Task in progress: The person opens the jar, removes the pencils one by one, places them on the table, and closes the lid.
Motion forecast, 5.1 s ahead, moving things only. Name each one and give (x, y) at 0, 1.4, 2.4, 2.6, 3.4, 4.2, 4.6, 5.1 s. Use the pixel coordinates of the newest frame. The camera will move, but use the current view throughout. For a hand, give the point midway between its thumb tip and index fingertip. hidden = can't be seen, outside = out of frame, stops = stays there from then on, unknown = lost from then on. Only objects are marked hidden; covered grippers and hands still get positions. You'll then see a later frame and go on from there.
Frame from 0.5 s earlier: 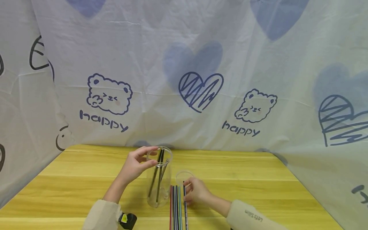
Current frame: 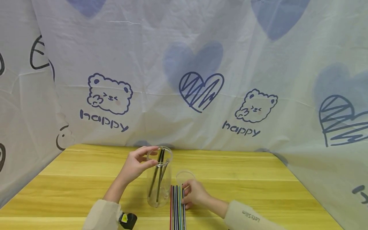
black pencil: (163, 174) (163, 174) (163, 174) (163, 174) (163, 174) (164, 176) (165, 171) (169, 157)
right hand: (181, 192) (180, 176) (173, 147) (170, 149) (164, 160) (165, 161) (167, 154) (176, 136)

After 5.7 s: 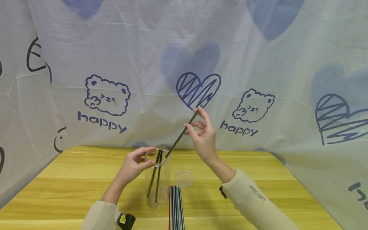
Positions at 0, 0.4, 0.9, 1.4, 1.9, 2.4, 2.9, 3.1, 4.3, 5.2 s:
black pencil: (182, 134) (187, 133) (195, 134) (194, 145) (193, 160) (191, 172) (187, 190) (186, 195) (187, 205) (186, 208)
right hand: (190, 116) (196, 115) (199, 119) (198, 127) (194, 140) (191, 151) (186, 166) (185, 171) (184, 187) (181, 194)

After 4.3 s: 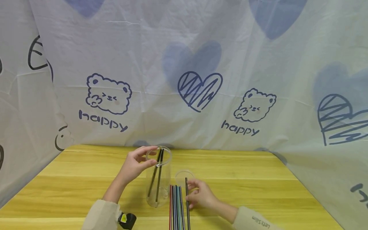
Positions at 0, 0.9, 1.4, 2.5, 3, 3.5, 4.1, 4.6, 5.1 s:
right hand: (185, 186) (182, 193) (182, 196) (182, 185) (182, 174) (180, 162) (177, 149) (169, 144) (163, 148)

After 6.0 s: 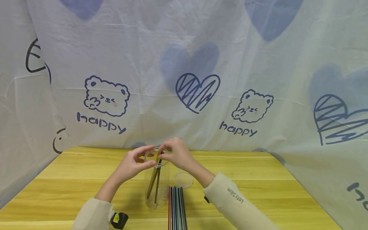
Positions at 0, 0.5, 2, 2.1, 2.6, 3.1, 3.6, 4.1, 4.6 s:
yellow pencil: (154, 172) (156, 170) (176, 138) (180, 134) (190, 132) (196, 142) (193, 161) (193, 179) (192, 190)
right hand: (159, 153) (159, 150) (189, 117) (194, 115) (207, 112) (209, 119) (202, 134) (196, 148) (192, 158)

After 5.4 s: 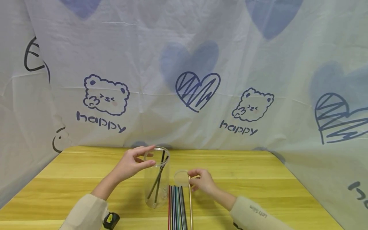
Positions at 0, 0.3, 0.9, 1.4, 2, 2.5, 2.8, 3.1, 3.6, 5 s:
right hand: (187, 174) (185, 179) (184, 187) (183, 187) (184, 186) (181, 179) (181, 173) (179, 164) (176, 152) (163, 151)

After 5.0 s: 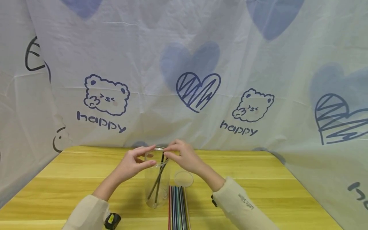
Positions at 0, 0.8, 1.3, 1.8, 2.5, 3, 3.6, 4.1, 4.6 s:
dark green-black pencil: (159, 177) (159, 178) (160, 176) (159, 160) (168, 143) (178, 134) (192, 129) (196, 137) (194, 150)
right hand: (163, 151) (162, 154) (162, 151) (169, 138) (177, 126) (189, 117) (203, 111) (205, 115) (199, 126)

